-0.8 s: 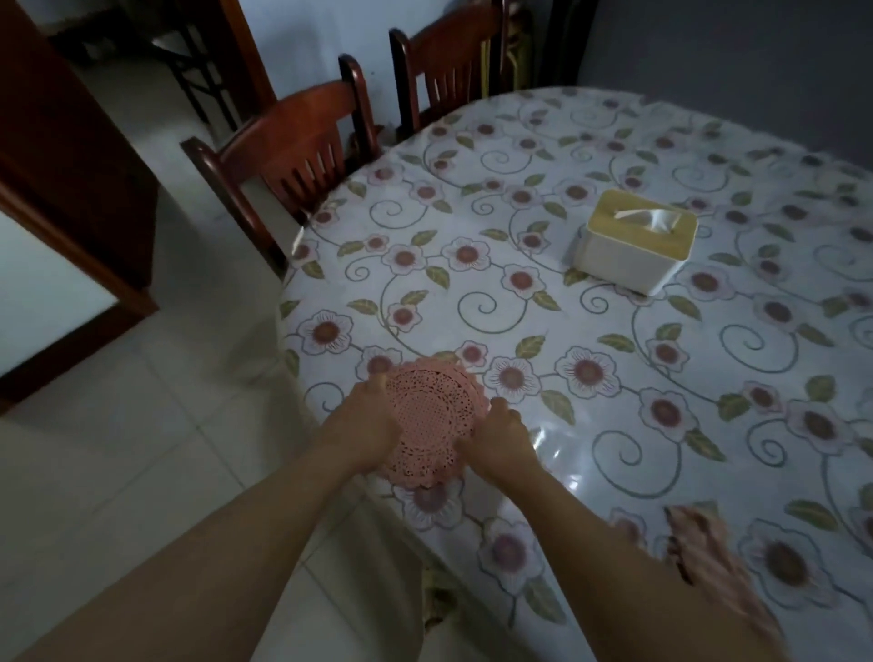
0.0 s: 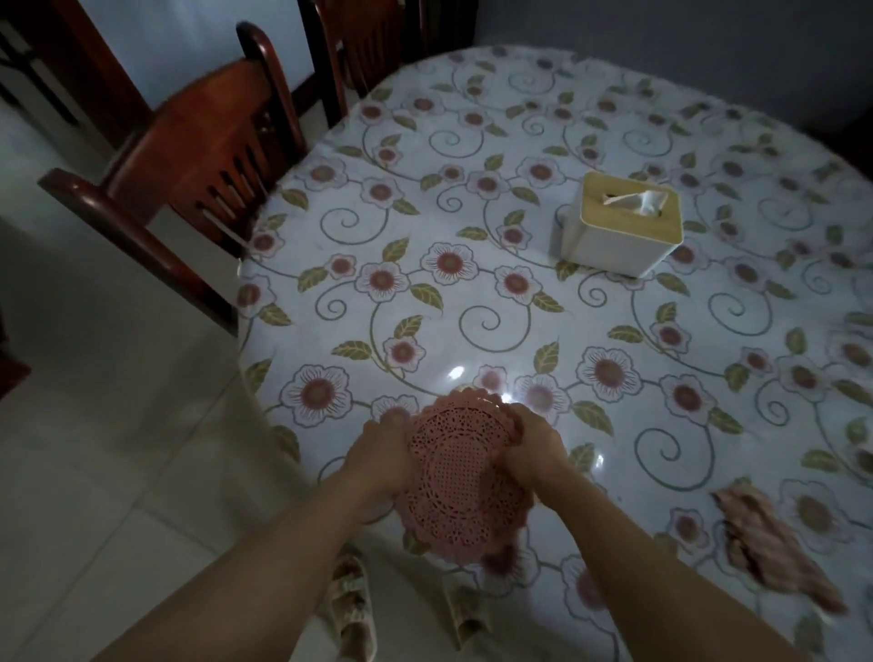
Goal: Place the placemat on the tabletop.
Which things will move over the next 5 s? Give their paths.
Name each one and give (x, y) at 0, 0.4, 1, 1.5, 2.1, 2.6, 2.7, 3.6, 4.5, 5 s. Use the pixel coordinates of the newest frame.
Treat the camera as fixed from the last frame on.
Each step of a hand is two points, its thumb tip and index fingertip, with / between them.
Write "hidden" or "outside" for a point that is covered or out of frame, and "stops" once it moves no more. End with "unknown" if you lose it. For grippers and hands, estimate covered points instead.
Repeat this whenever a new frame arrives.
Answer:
stack of pink lace placemats: (461, 472) (404, 403) (360, 333) (344, 266) (260, 241) (306, 205) (314, 198) (388, 106) (416, 112) (431, 162)
pink lace placemat: hidden hidden hidden hidden hidden hidden hidden (457, 114) (477, 113) (477, 113)
left hand: (414, 454)/(409, 430) (363, 356)/(374, 355) (316, 331)/(340, 314) (314, 255)/(317, 245) (229, 219)/(238, 215) (280, 180)/(285, 169) (285, 173)/(290, 162) (373, 71)/(369, 91) (392, 73)/(386, 85) (402, 123)/(391, 141)
right hand: (496, 452)/(491, 416) (449, 380)/(431, 349) (391, 285)/(425, 246) (398, 230)/(408, 221) (427, 222)/(426, 204) (318, 206)/(363, 207) (330, 204)/(380, 185) (495, 100)/(495, 84) (443, 84)/(446, 105) (462, 158)/(508, 153)

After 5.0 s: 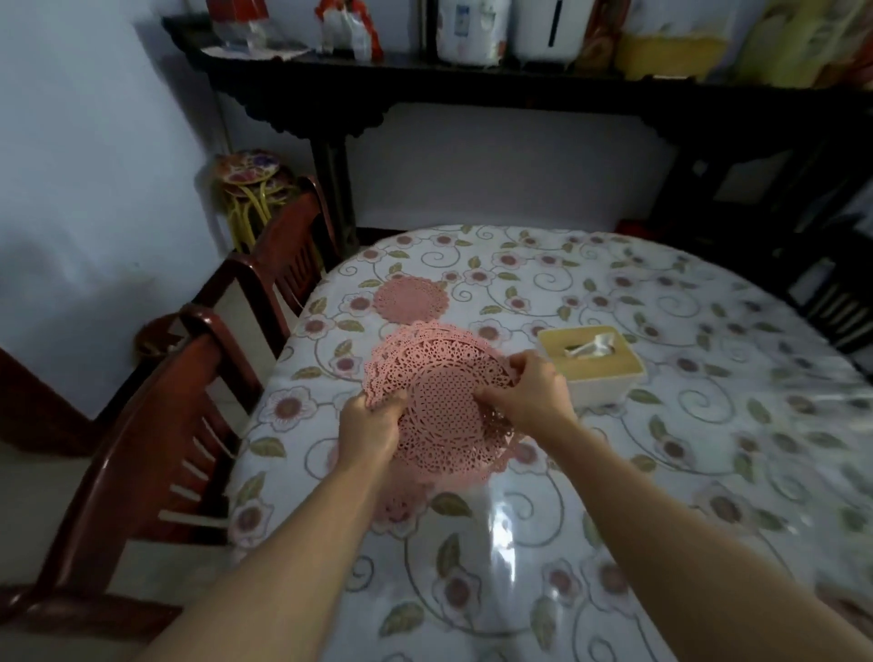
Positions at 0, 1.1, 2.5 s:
stack of pink lace placemats: (441, 400) (810, 486) outside
left hand: (409, 381)/(390, 389) (795, 476)/(760, 445) (859, 414)/(803, 381)
right hand: (470, 389)/(504, 366) outside outside

